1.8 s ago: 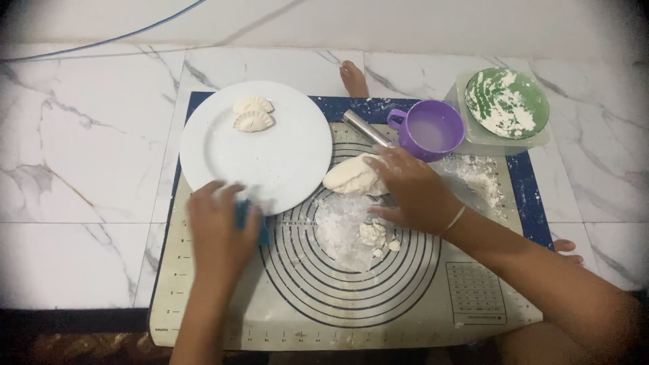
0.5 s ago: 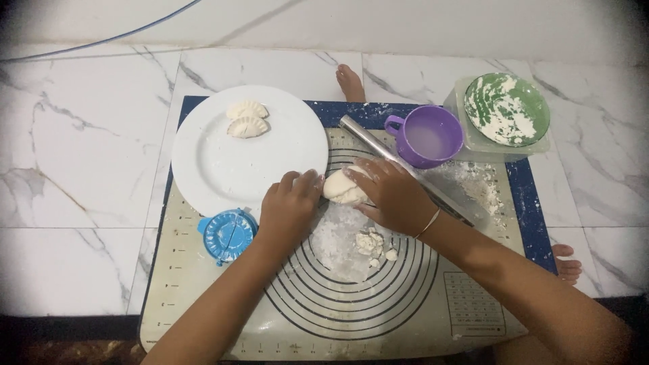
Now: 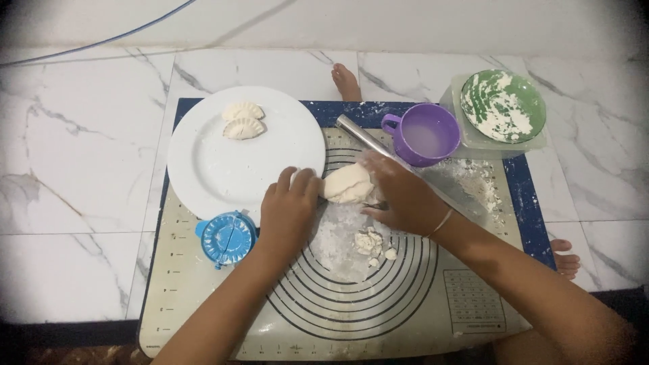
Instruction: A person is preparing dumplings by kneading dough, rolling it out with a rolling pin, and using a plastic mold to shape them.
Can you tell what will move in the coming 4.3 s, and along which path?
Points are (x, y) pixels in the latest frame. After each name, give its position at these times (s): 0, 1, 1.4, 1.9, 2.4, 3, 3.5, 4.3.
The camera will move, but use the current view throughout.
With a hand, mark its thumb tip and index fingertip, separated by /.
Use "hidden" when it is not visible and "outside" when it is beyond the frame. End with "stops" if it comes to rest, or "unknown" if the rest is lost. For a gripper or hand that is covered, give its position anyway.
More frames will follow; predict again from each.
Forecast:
large oblong dough lump: (349, 185) (377, 181) (375, 171) (366, 161) (362, 156) (385, 178) (394, 196) (391, 197)
steel rolling pin: (400, 167) (400, 167) (400, 167) (402, 174) (385, 185) stops
left hand: (313, 200)/(320, 177) (367, 206)/(376, 160) (376, 201)/(373, 147) (369, 191)/(363, 140) (369, 181)/(359, 137) (387, 211)/(385, 157) (407, 219)/(397, 170) (407, 214)/(397, 172)
right hand: (361, 210)/(358, 162) (397, 210)/(409, 174) (402, 191)/(421, 164) (380, 197)/(380, 188) (388, 240)/(391, 233) (394, 181)/(409, 148) (404, 160)/(404, 180) (403, 156)/(403, 181)

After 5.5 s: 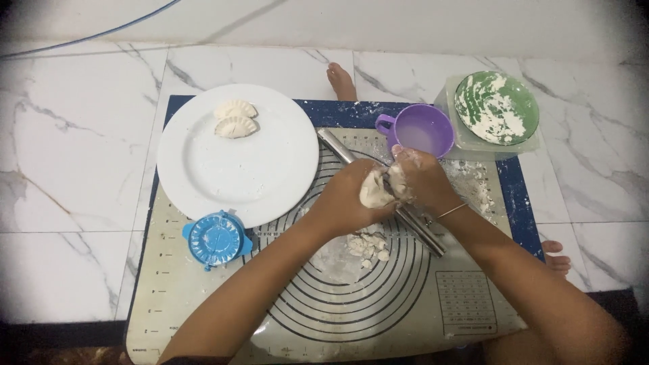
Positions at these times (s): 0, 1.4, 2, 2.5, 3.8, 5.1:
large oblong dough lump: (374, 189) (332, 147) stops
small dough ball: (399, 181) hidden hidden (339, 226) (349, 212) (357, 235)
dough scraps: (368, 246) (351, 244) hidden hidden (358, 250) hidden
left hand: (403, 207)/(384, 171) (357, 153)/(327, 124) stops
right hand: (396, 155)/(394, 179) (334, 270)/(341, 201) (325, 224)/(337, 213) (326, 216)/(331, 209) (364, 284)/(328, 213) (343, 241)/(345, 222)

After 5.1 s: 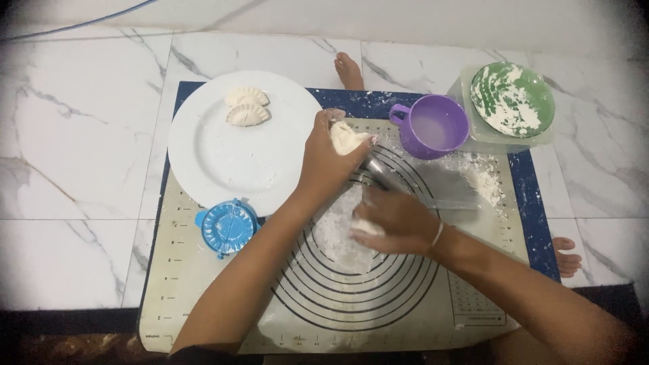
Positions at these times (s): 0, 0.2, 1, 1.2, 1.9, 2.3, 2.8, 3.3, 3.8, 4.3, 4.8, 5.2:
large oblong dough lump: (348, 138) (347, 137) (349, 139) (349, 139) (373, 178) (376, 183) (381, 181) (352, 182) stops
small dough ball: (368, 226) (365, 232) (365, 241) (364, 242) (363, 240) (362, 240) (410, 245) (426, 193) (391, 187) (369, 165) stops
left hand: (374, 140)/(340, 113) (374, 139)/(340, 113) (373, 139)/(339, 113) (374, 140)/(341, 113) (382, 195)/(380, 153) (379, 197)/(381, 154) (399, 193)/(386, 148) (388, 162)/(389, 137) (407, 169)/(396, 154) (368, 154)/(367, 126) (377, 152)/(378, 128) (377, 149)/(379, 130)
right hand: (354, 233)/(356, 213) (360, 263)/(353, 235) (353, 264)/(352, 240) (348, 250)/(350, 238) (348, 247)/(352, 235) (348, 249)/(351, 236) (385, 247)/(387, 232) (447, 160)/(405, 162) (402, 182)/(405, 155) (364, 280)/(387, 221) (342, 266)/(343, 223) (367, 265)/(359, 248)

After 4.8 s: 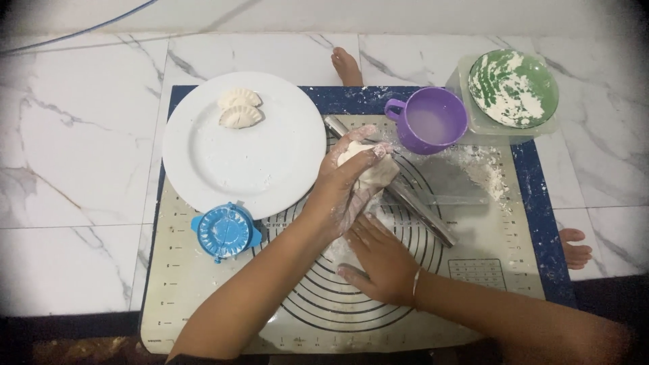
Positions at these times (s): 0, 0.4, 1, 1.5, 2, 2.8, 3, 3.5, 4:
small dough ball: (370, 167) (369, 167) (369, 168) (370, 171) (389, 187) (379, 193) (380, 197) (384, 196) (388, 195)
left hand: (371, 154)/(372, 128) (371, 151)/(373, 130) (370, 150)/(371, 131) (369, 151)/(372, 133) (389, 157)/(395, 152) (388, 171)/(389, 165) (389, 181)/(391, 173) (361, 152)/(396, 160) (335, 150)/(384, 158)
right hand: (341, 269)/(342, 226) (368, 267)/(359, 251) (402, 267)/(388, 258) (392, 250)/(395, 253) (418, 194)/(438, 172) (388, 197)/(409, 158) (385, 204)/(401, 164) (418, 206)/(413, 160) (364, 218)/(375, 174)

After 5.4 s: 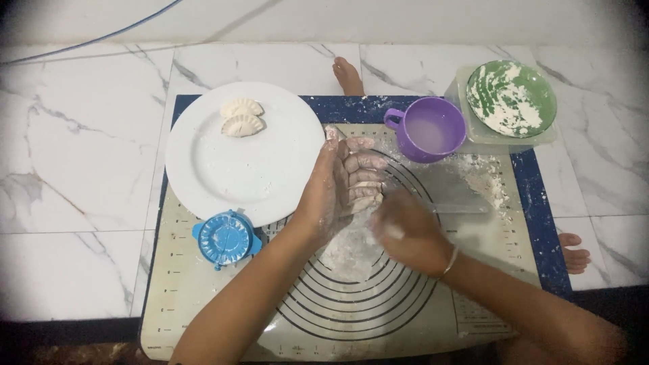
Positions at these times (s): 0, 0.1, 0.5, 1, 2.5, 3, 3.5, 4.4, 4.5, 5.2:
small dough ball: (393, 231) (416, 208) (378, 246) (411, 214) (403, 218) (390, 252) (386, 255) (407, 245) (408, 238) (366, 204)
left hand: (329, 137)/(370, 142) (330, 136)/(369, 141) (330, 136)/(370, 141) (331, 135)/(371, 141) (334, 134)/(372, 141) (331, 133)/(371, 141) (331, 132)/(369, 141) (333, 139)/(364, 140) (332, 141)/(362, 142) (349, 175)/(357, 170)
right hand: (381, 220)/(380, 216) (393, 192)/(392, 202) (361, 241)/(366, 235) (393, 198)/(394, 210) (377, 209)/(383, 210) (369, 248)/(377, 251) (368, 254)/(372, 256) (398, 226)/(380, 220) (402, 217)/(387, 214) (404, 242)/(392, 189)

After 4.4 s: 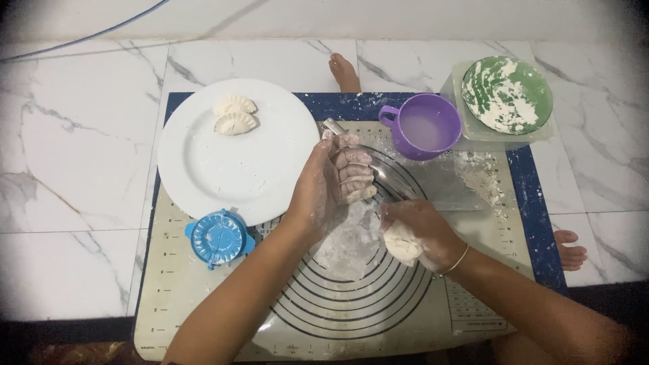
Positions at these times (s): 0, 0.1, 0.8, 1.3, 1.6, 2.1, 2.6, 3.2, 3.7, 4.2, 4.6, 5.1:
small dough ball: (403, 243) (404, 237) (361, 203) (369, 217) (363, 209) (361, 208) (398, 233) (398, 219) (396, 212) (411, 206) (404, 188) (377, 223)
left hand: (327, 138)/(358, 138) (327, 139)/(357, 140) (343, 174)/(352, 169) (368, 178)/(381, 202) (361, 172)/(373, 196) (357, 167)/(368, 191) (429, 270)/(404, 201) (414, 275)/(391, 159) (393, 274)/(379, 153) (366, 219)/(370, 145) (394, 188)/(383, 161) (363, 178)/(376, 205)
right hand: (393, 225)/(376, 219) (398, 216)/(383, 213) (396, 242)/(385, 188) (472, 219)/(424, 181) (464, 210)/(423, 178) (451, 200)/(407, 185) (403, 206)/(364, 195) (393, 199)/(367, 201) (382, 199)/(385, 211) (401, 196)/(398, 202) (403, 172)/(395, 170) (420, 134)/(422, 124)

